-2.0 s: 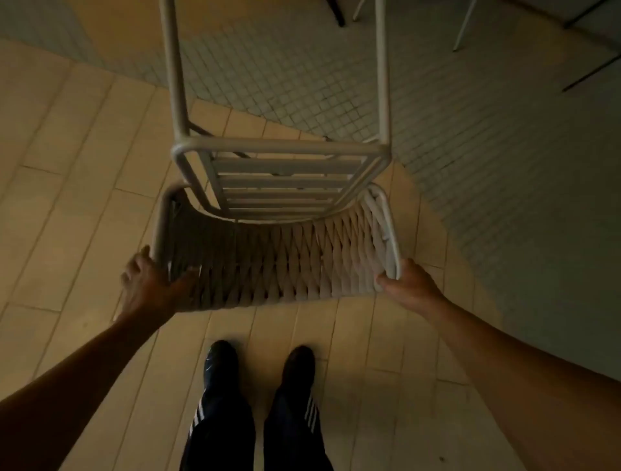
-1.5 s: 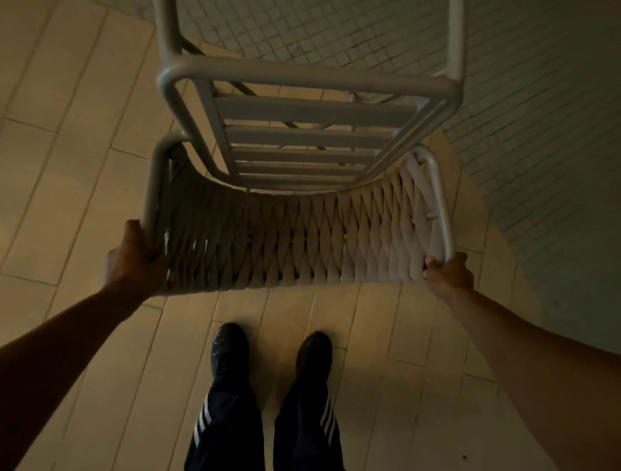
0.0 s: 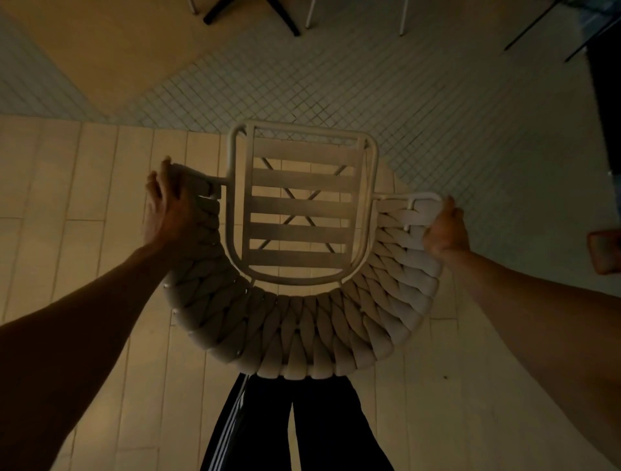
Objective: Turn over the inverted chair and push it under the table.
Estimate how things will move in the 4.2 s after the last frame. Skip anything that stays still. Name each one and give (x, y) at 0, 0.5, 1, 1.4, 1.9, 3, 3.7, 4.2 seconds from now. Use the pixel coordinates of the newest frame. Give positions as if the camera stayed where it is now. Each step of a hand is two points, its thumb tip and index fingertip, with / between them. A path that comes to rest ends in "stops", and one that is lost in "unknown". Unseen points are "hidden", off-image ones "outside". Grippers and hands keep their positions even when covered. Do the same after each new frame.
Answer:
woven chair with bare slatted seat: (301, 238) (300, 211) (299, 185) (300, 184) (298, 180) (291, 129) (290, 71) (279, 43)
left hand: (206, 232)/(188, 173) (220, 265)/(218, 247) (268, 244)/(270, 239) (288, 238)/(282, 235) (279, 234)/(269, 244) (274, 190)/(267, 184) (279, 113)/(265, 138) (270, 84)/(253, 110)
right hand: (429, 229)/(450, 199) (405, 245)/(406, 233) (350, 242)/(355, 244) (333, 244)/(344, 247) (339, 232)/(344, 243) (327, 178)/(333, 190) (323, 119)/(331, 135) (313, 88)/(320, 108)

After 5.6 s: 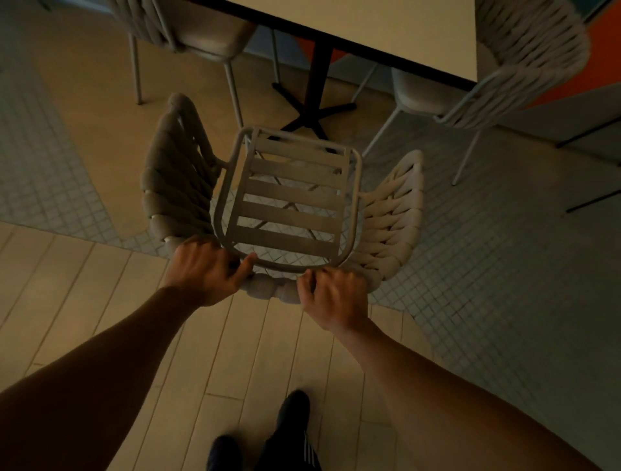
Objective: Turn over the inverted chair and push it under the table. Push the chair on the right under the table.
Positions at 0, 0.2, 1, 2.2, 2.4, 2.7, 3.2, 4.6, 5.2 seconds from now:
woven chair with bare slatted seat: (286, 206) (287, 199) (292, 182) (296, 179) (301, 175) (303, 172) (305, 174) (281, 188) (281, 188)
left hand: (255, 255)/(228, 269) (255, 244)/(232, 260) (243, 217)/(233, 220) (255, 203)/(234, 218) (264, 201)/(242, 216) (269, 201)/(242, 214) (263, 212)/(259, 211) (610, 239)/(580, 185) outside
right hand: (313, 266)/(322, 289) (310, 256)/(318, 274) (304, 229)/(311, 242) (306, 216)/(317, 237) (319, 215)/(327, 230) (324, 227)/(331, 233) (307, 219)/(324, 229) outside outside

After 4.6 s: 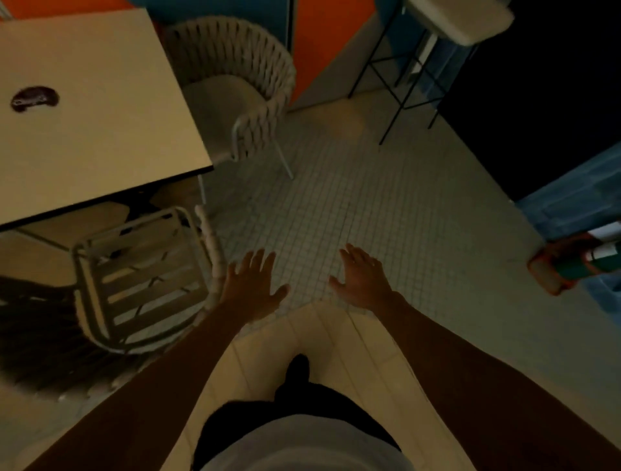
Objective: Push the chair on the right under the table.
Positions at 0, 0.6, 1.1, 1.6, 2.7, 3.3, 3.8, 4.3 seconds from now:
woven chair with seat cushion: (228, 97) (228, 97) (228, 97) (228, 97) (232, 88) (237, 95) (240, 92) (222, 92)
left hand: (291, 282)/(272, 247) (322, 145)/(303, 128) (324, 84)/(305, 73) (321, 48)/(298, 47) (296, 38)/(282, 55) (302, 65)/(291, 66) (308, 77)/(294, 75) (289, 82)/(274, 79)
right hand: (329, 275)/(344, 247) (348, 143)/(356, 126) (347, 76)/(351, 66) (322, 11)/(311, 3) (284, 20)/(263, 25) (284, 41)/(274, 44) (292, 49)/(280, 58) (273, 52)/(262, 60)

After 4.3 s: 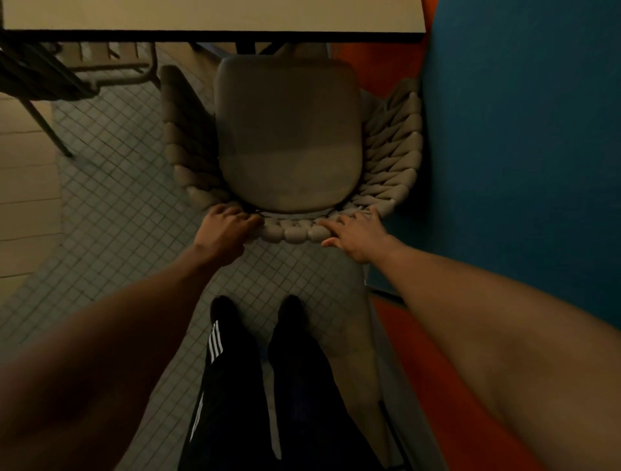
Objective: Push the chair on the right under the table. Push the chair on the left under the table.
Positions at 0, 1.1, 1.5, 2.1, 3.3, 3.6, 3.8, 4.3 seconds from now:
left hand: (238, 246)/(259, 222) (100, 332)/(77, 292) outside outside outside outside outside outside
right hand: (322, 239)/(321, 219) (193, 299)/(195, 256) outside outside outside outside outside outside

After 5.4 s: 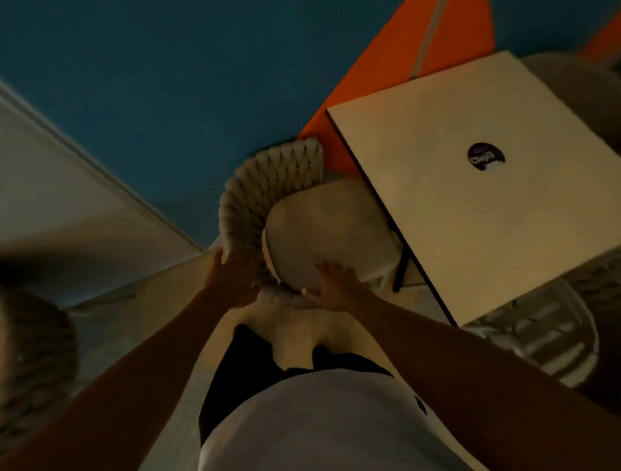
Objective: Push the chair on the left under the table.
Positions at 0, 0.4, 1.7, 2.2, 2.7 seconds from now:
woven chair with seat cushion: (306, 225) (297, 221) (302, 224) (308, 213) (309, 214)
left hand: (260, 282)/(259, 251) (224, 228)/(240, 216) (225, 226)/(237, 220) (232, 217)/(237, 207) (239, 215)/(254, 208)
right hand: (304, 290)/(316, 263) (262, 274)/(284, 265) (238, 254)/(256, 267) (245, 244)/(260, 257) (250, 242)/(268, 253)

